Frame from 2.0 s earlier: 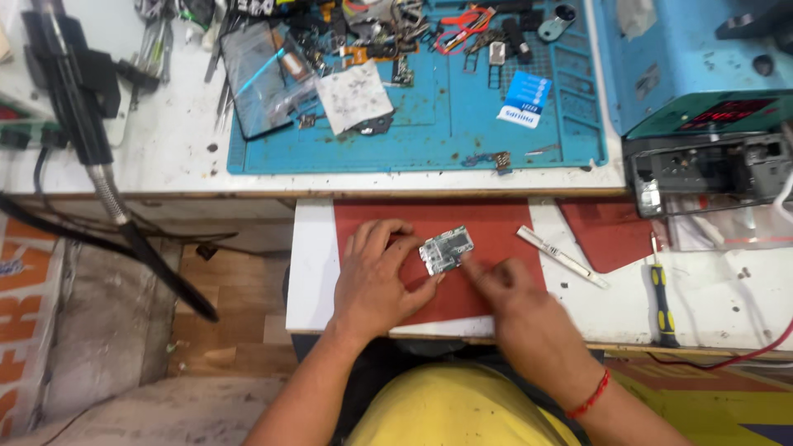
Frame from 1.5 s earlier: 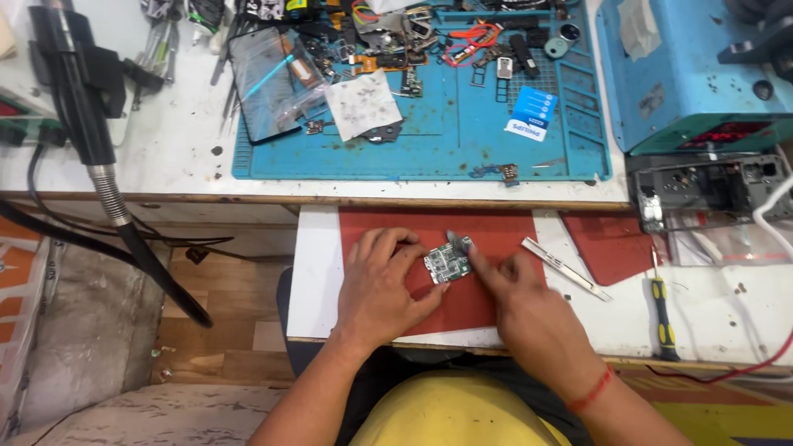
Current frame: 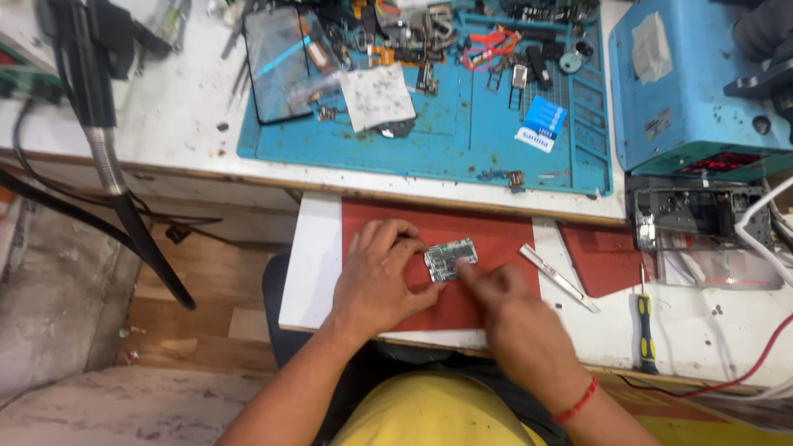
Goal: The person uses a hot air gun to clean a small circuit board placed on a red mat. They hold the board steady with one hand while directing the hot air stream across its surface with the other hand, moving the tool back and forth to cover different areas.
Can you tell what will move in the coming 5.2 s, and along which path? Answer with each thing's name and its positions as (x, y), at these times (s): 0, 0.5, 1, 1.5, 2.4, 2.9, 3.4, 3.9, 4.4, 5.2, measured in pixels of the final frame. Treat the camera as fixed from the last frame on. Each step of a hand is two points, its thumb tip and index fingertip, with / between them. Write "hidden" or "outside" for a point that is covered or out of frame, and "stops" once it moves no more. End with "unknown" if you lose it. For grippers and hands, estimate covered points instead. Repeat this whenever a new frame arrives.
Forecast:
purple toothbrush: (458, 260) (475, 248) (462, 247) (448, 254) (479, 253) (462, 259) (442, 265) (448, 268) (463, 271) (464, 275)
right hand: (495, 309)/(463, 263) (510, 296)/(487, 249) (506, 303)/(473, 249) (494, 305)/(457, 257) (517, 308)/(490, 256) (505, 313)/(468, 259) (490, 314)/(451, 263) (499, 317)/(455, 261) (510, 324)/(469, 267) (507, 333)/(474, 271)

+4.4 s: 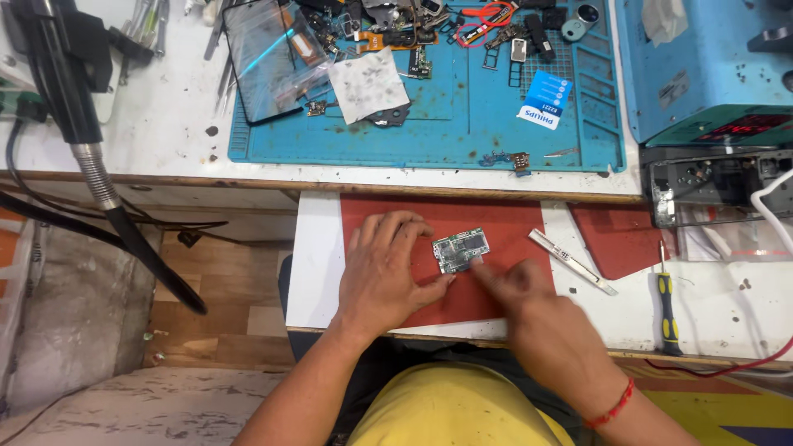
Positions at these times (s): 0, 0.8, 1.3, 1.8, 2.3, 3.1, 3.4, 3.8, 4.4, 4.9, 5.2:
purple toothbrush: (468, 259) (469, 263) (473, 259) (450, 276) (466, 277) (471, 238) (472, 264) (491, 242) (472, 263) (481, 246) (481, 245)
left hand: (446, 280)/(427, 233) (446, 281)/(430, 246) (446, 280)/(431, 244) (446, 287)/(431, 248) (451, 287)/(429, 244) (448, 285)/(432, 247) stops
right hand: (520, 312)/(474, 255) (517, 321)/(479, 259) (517, 312)/(486, 252) (505, 330)/(453, 274) (513, 330)/(473, 270) (517, 293)/(488, 248) (525, 313)/(488, 255) (535, 309)/(504, 247) (515, 320)/(479, 262) (524, 302)/(493, 249) (526, 300)/(492, 244)

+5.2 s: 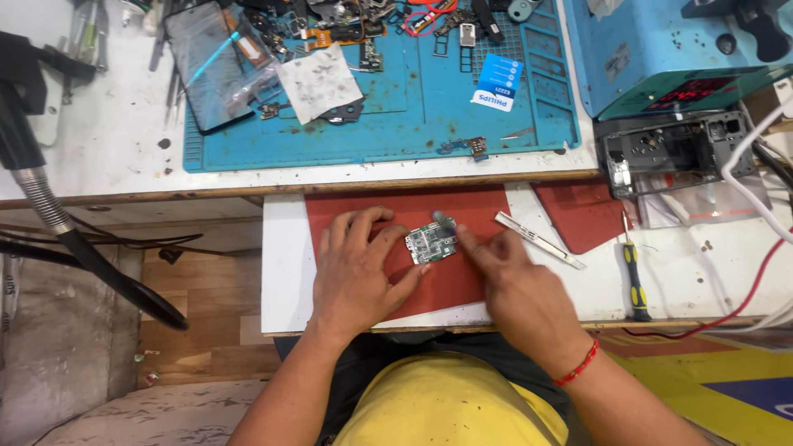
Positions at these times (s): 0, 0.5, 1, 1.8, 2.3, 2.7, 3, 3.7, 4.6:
small green circuit board: (431, 242) (432, 242) (438, 237) (458, 233) (444, 231) (413, 244) (414, 252) (418, 246) (420, 244)
purple toothbrush: (450, 225) (438, 226) (436, 243) (458, 228) (451, 238) (429, 247) (419, 237) (437, 255) (431, 264)
left hand: (422, 269)/(403, 233) (422, 269)/(403, 233) (425, 267)/(402, 228) (430, 273)/(412, 229) (443, 257)/(415, 228) (423, 271)/(385, 238) (413, 279)/(384, 248) (422, 280)/(385, 251) (413, 275)/(388, 248)
right hand: (498, 275)/(460, 224) (490, 273)/(452, 229) (492, 285)/(447, 248) (506, 279)/(469, 230) (487, 277)/(463, 237) (481, 292)/(440, 243) (479, 286)/(436, 243) (492, 298)/(446, 249) (486, 301)/(439, 256)

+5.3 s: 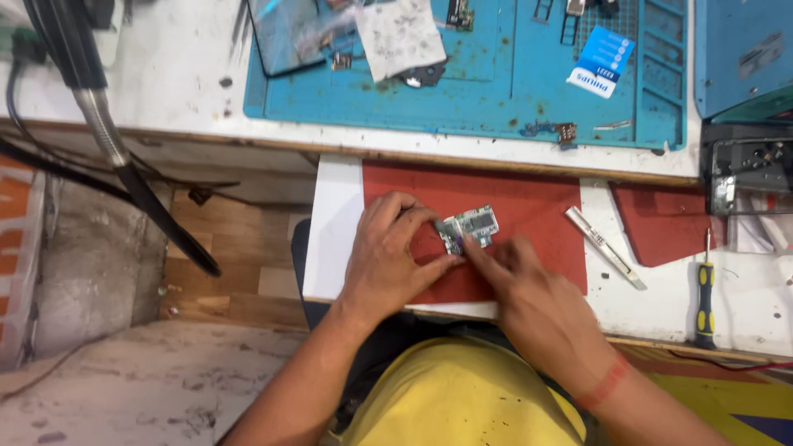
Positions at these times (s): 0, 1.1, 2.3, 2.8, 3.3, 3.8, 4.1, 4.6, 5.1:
purple toothbrush: (460, 239) (462, 247) (568, 215) (582, 233) stops
black hot air gun with hose: (69, 43) (69, 43) (69, 43) outside (413, 287) (380, 270) (358, 222) (372, 259) (361, 240)
silver utility knife: (605, 247) (605, 247) hidden (594, 214) (618, 233) stops
left hand: (453, 260)/(433, 218) (452, 261)/(431, 220) (292, 163)/(253, 151) (99, 64)/(63, 56) (393, 299)/(365, 256) (384, 248)/(398, 240) (368, 204)/(376, 195) (395, 242)/(400, 230) (380, 226)/(383, 210)
right hand: (517, 295)/(471, 236) (508, 295)/(471, 245) (587, 240)/(585, 227) (569, 240)/(586, 223) (458, 307)/(470, 247) (437, 292)/(460, 236) (522, 231)/(512, 192) (496, 239)/(487, 202) (494, 234)/(487, 198)

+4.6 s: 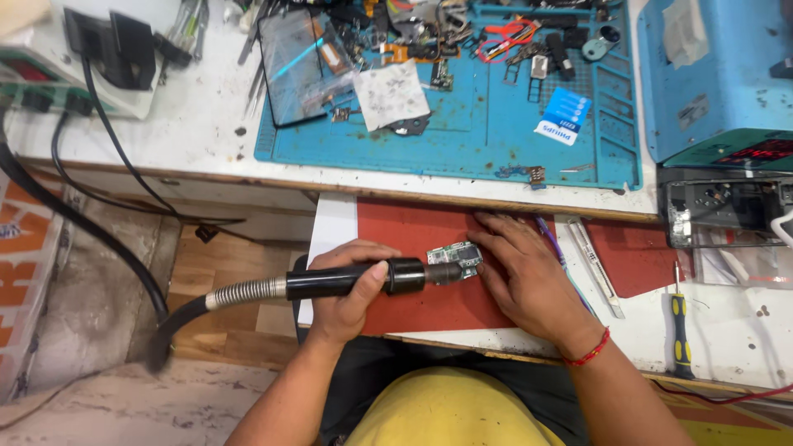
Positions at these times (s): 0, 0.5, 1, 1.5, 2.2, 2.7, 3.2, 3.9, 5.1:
black hot air gun with hose: (362, 279) (353, 262) (359, 272) (363, 273) (358, 261) (363, 272) (366, 274) (361, 272) (355, 265)
left hand: (384, 266)/(391, 255) (372, 250)/(376, 237) (383, 259)/(388, 246) (383, 257)/(389, 248) (369, 246)/(376, 234) (384, 256)/(389, 244) (388, 259)/(389, 246) (387, 257)/(390, 243) (377, 247)/(382, 237)

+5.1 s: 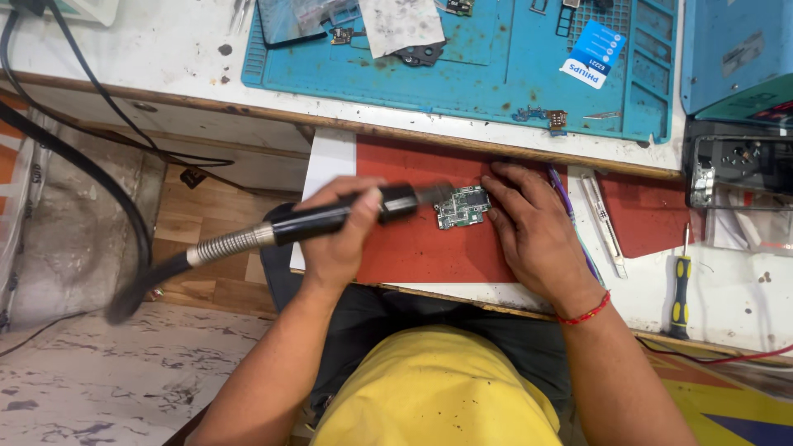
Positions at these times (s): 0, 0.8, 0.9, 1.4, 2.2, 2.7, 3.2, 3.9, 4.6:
black hot air gun with hose: (349, 213) (352, 222) (354, 215) (347, 211) (358, 224) (351, 208) (351, 214) (355, 217) (361, 225)
left hand: (374, 195)/(379, 186) (382, 206)/(387, 198) (377, 199)/(380, 190) (371, 191)/(373, 181) (386, 210)/(388, 197) (373, 193)/(372, 178) (379, 200)/(382, 187) (384, 204)/(384, 186) (393, 216)/(394, 201)

